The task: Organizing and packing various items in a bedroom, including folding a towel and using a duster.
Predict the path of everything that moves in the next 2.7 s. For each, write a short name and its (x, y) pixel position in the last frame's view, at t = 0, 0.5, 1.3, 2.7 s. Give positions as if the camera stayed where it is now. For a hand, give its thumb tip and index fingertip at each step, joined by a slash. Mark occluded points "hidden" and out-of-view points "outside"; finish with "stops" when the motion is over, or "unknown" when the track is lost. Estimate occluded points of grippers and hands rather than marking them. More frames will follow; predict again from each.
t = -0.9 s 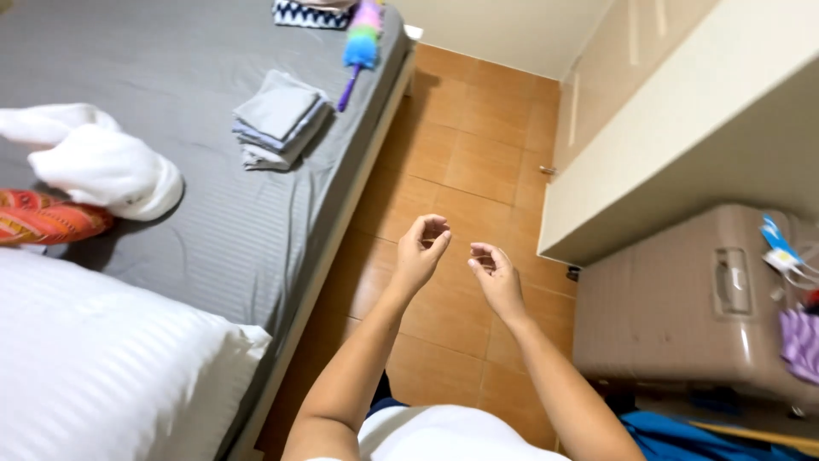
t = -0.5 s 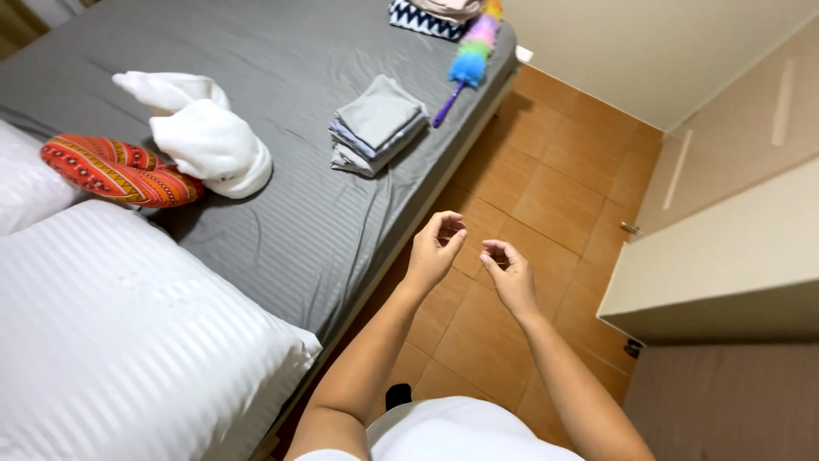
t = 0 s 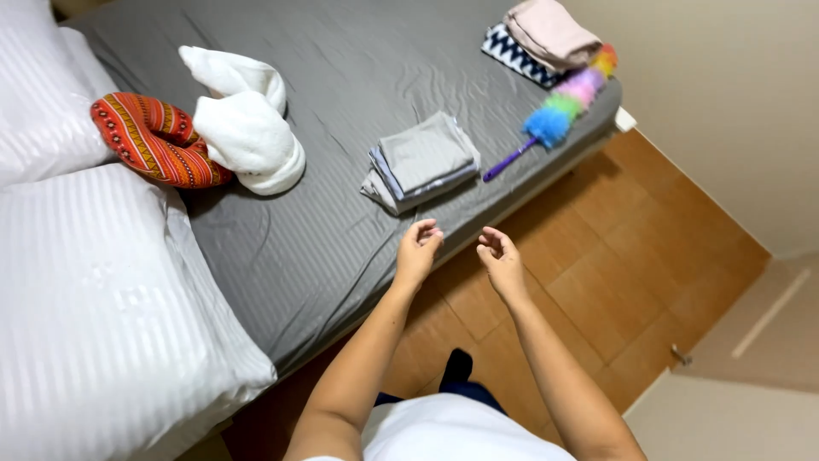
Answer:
stack of folded gray cloths: (424, 161) (432, 184) (455, 219) outside
left hand: (443, 233)/(440, 222) (414, 205)/(401, 204) (424, 207)/(425, 217) (525, 23)/(521, 12)
right hand: (482, 244)/(487, 226) (473, 173)/(479, 167) (483, 188)/(483, 202) (531, 69)/(528, 55)

